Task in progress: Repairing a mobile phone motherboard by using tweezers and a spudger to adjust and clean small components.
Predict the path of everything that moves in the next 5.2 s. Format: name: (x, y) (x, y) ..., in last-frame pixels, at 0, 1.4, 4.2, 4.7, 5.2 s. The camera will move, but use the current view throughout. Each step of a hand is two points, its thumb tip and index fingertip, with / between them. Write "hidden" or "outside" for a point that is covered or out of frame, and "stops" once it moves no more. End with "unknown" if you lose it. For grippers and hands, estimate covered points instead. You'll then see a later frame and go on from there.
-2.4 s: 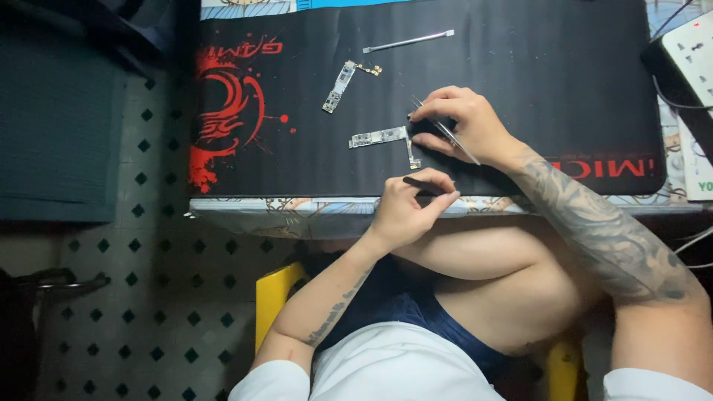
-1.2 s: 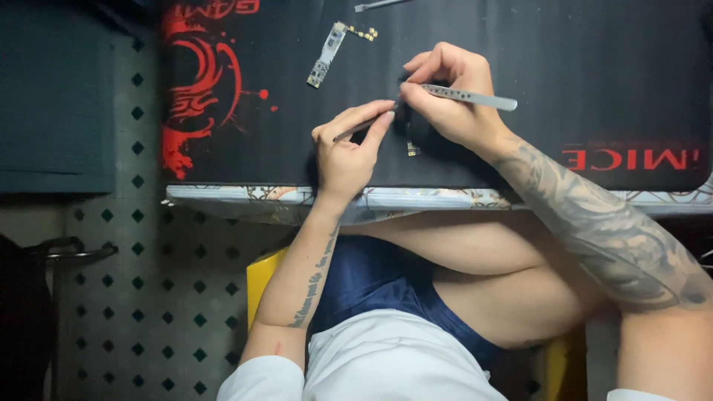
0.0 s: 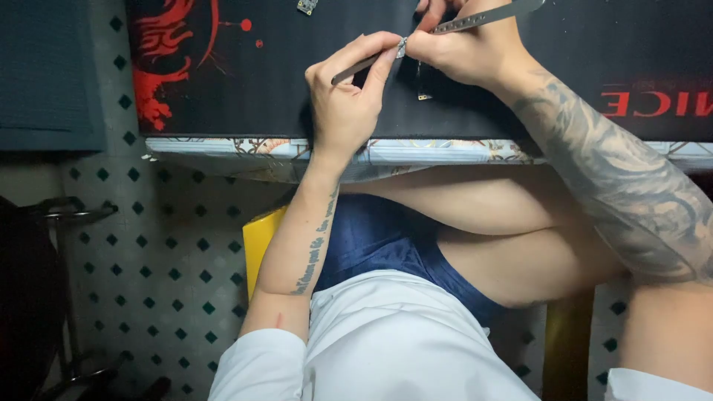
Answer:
black tweezers: (360, 67) (358, 68) hidden hidden (395, 49)
L-shaped phone motherboard: (402, 48) (406, 48) hidden hidden (429, 39)

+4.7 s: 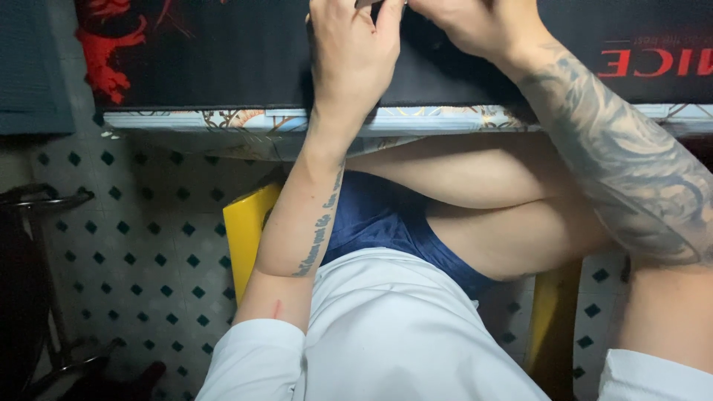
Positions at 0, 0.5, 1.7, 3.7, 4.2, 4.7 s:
black tweezers: hidden (374, 2) (263, 28) hidden hidden (350, 25)
L-shaped phone motherboard: hidden outside (354, 5) hidden hidden (398, 11)

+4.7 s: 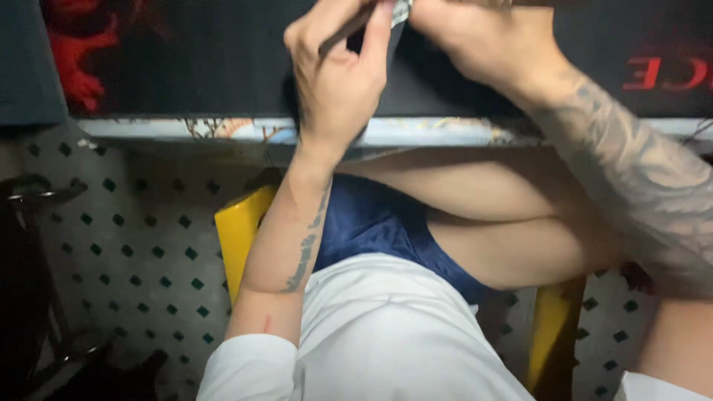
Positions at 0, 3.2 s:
right hand: (428, 7)/(430, 29) (488, 60)/(502, 70)

